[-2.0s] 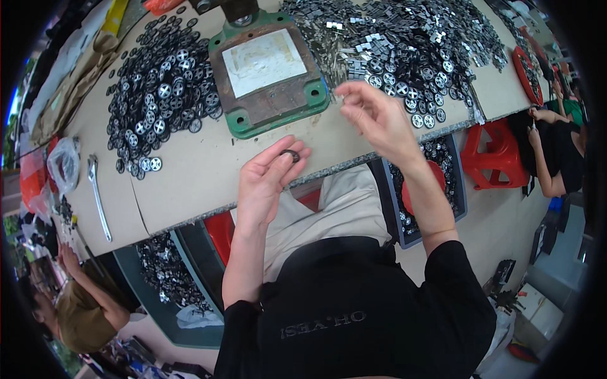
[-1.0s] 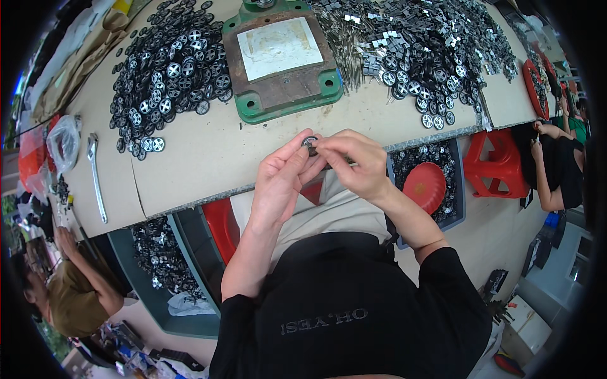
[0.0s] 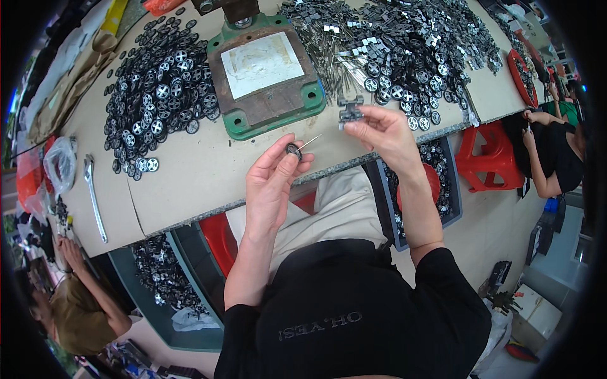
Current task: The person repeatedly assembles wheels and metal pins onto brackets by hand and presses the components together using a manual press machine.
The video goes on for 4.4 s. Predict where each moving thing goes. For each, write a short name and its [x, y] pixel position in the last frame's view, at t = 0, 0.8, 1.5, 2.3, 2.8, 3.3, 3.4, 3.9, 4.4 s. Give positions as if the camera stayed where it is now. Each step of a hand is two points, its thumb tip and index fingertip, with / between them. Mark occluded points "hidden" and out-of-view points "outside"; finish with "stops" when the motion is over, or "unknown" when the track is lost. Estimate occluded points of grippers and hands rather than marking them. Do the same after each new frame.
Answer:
black and silver wheel: [293, 152] [298, 155] [298, 163] [306, 165] [298, 162] [298, 160] [299, 160] [301, 161] [304, 162]
thin metal pin: [308, 142] [317, 150] [314, 158] [321, 160] hidden hidden hidden [324, 149] [323, 150]
metal bracket: [350, 111] [336, 133] [330, 142] [319, 155] [310, 155] stops
black and silver wheel: hidden hidden hidden hidden hidden [366, 92] [354, 118] [336, 132] [334, 139]
left hand: [290, 155]/[291, 135] [302, 164]/[296, 139] [300, 170]/[292, 148] [306, 172]/[302, 152] [295, 166]/[297, 149] [295, 163]/[298, 146] [297, 162]/[301, 146] [299, 166]/[300, 148] [307, 168]/[302, 147]
right hand: [349, 126]/[345, 112] [342, 147]/[336, 139] [334, 154]/[337, 143] [334, 160]/[330, 151] [379, 94]/[380, 85] [367, 99]/[368, 87] [357, 122]/[353, 107] [344, 140]/[337, 130] [340, 145]/[328, 133]

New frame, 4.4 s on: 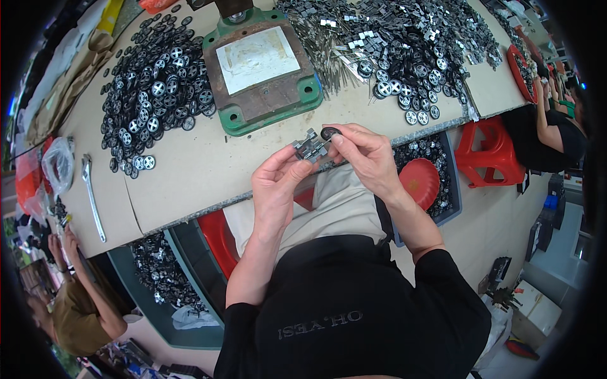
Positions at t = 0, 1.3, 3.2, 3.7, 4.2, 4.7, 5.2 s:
black and silver wheel: [301, 157] [296, 159] [226, 60] [260, 53] hidden hidden hidden
metal bracket: [310, 147] [305, 150] [214, 56] [249, 46] hidden hidden hidden
black and silver wheel: [331, 134] [328, 143] [219, 46] [256, 38] hidden hidden hidden
black and silver wheel: hidden hidden hidden hidden hidden [178, 126] [208, 157]
left hand: [304, 163]/[299, 142] [298, 167]/[293, 143] [222, 60]/[212, 54] [254, 50]/[239, 43] [144, 280]/[128, 270] [188, 123]/[177, 118] [209, 157]/[201, 149]
right hand: [337, 139]/[325, 127] [335, 157]/[331, 132] unknown

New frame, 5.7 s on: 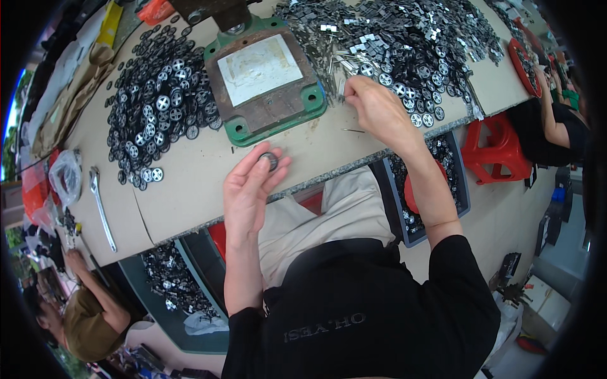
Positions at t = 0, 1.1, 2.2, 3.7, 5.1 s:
black and silver wheel: [268, 161] [299, 155] [298, 152] [301, 164] [308, 169]
thin metal pin: hidden [306, 153] [309, 139] [318, 150] hidden
metal bracket: hidden hidden [366, 43] [329, 128] [320, 149]
left hand: [263, 161]/[267, 144] [293, 160]/[298, 138] [293, 155]/[298, 135] [302, 168]/[301, 148] [311, 173]/[304, 151]
right hand: [353, 98]/[348, 90] [320, 149]/[308, 133] [364, 54]/[357, 48] [344, 131]/[336, 123] [336, 154]/[333, 141]

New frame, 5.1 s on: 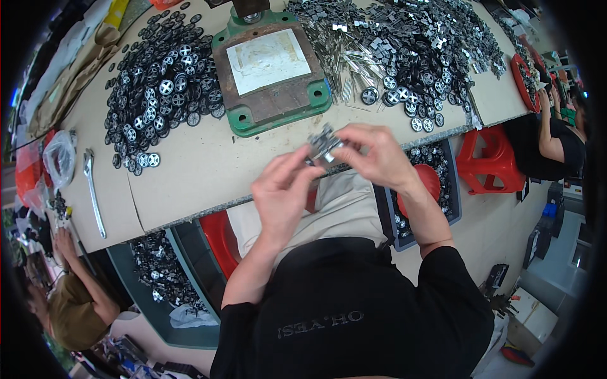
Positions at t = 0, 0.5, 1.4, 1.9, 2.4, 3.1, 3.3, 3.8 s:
black and silver wheel: [309, 163] [311, 160] [305, 158] [304, 162] [306, 159] [267, 53] stops
metal bracket: [323, 144] [321, 149] [318, 149] [314, 151] [314, 156] [258, 45] stops
black and silver wheel: [369, 96] [369, 96] [340, 138] [337, 144] [334, 156] [263, 36] [261, 40] [264, 42]
left hand: [312, 168]/[307, 145] [306, 162]/[310, 142] [301, 160]/[307, 141] [310, 167]/[304, 143] [318, 167]/[313, 145] [266, 49]/[258, 40] [260, 55]/[250, 46] [261, 54]/[252, 46]
right hand: [339, 150]/[337, 137] [333, 160]/[330, 149] [348, 145]/[332, 125] [341, 151]/[332, 143] [336, 162]/[331, 142] unknown

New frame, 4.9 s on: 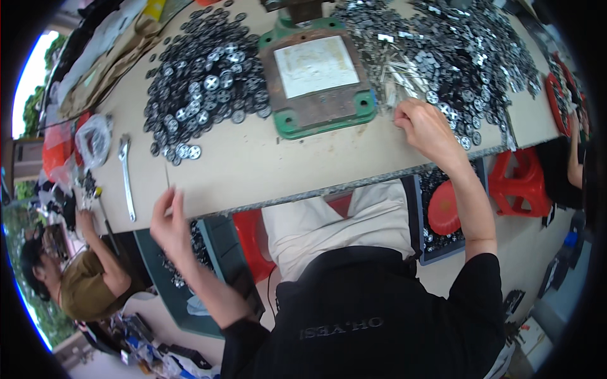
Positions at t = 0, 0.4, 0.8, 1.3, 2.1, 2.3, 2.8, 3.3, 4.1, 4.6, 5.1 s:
black and silver wheel: hidden [209, 147] [323, 168] [328, 173] [331, 168] [332, 166] [340, 157] [342, 158] [344, 165] [344, 171] [348, 174]
thin metal pin: hidden [395, 126] [340, 152] [342, 159] [344, 164] [346, 160] [354, 150] [356, 150] [360, 154] [360, 159] [359, 163]
metal bracket: hidden hidden hidden hidden hidden hidden [386, 99] [370, 131] [373, 131] [373, 137] [369, 142]
left hand: [177, 194]/[168, 190] [213, 151]/[204, 149] [328, 180]/[324, 148] [329, 186]/[329, 154] [331, 179]/[330, 150] [329, 173]/[331, 147] [336, 164]/[339, 141] [342, 164]/[341, 141] [341, 170]/[344, 148] [341, 174]/[336, 153] [348, 180]/[354, 163]
right hand: [403, 120]/[403, 119] [404, 127]/[399, 123] [344, 153]/[337, 145] [346, 159]/[342, 153] [418, 74]/[420, 65] [380, 34]/[385, 23] [406, 95]/[391, 90] [389, 131]/[373, 120] [380, 144]/[378, 124] [378, 151]/[376, 132] [379, 154]/[376, 139]

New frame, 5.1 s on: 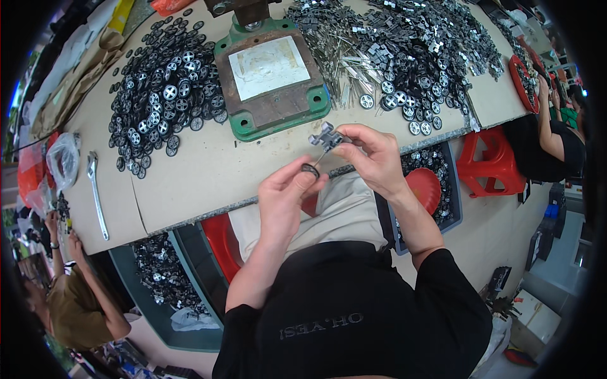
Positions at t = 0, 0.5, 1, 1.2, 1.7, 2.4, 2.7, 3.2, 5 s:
black and silver wheel: [310, 171] [309, 173] [306, 170] [306, 171] [307, 168] [306, 167] [305, 166] [310, 177] [242, 60]
metal bracket: [327, 137] [329, 139] [312, 156] [312, 156] [314, 155] [313, 156] [312, 155] [323, 164] [230, 54]
black and silver wheel: [366, 100] [366, 100] [366, 100] [366, 100] [336, 132] [331, 144] [333, 141] [342, 162] [238, 45]
left hand: [309, 176]/[316, 160] [307, 173]/[304, 155] [309, 172]/[302, 149] [303, 169]/[308, 151] [304, 166]/[311, 151] [312, 171]/[308, 150] [312, 171]/[307, 151] [314, 177]/[319, 158] [251, 59]/[232, 38]
right hand: [338, 148]/[335, 133] [337, 151]/[333, 134] [328, 164]/[322, 150] [364, 119]/[363, 105] [346, 135]/[341, 126] [341, 152]/[339, 142] [342, 150]/[340, 140] [348, 169]/[338, 145] unknown

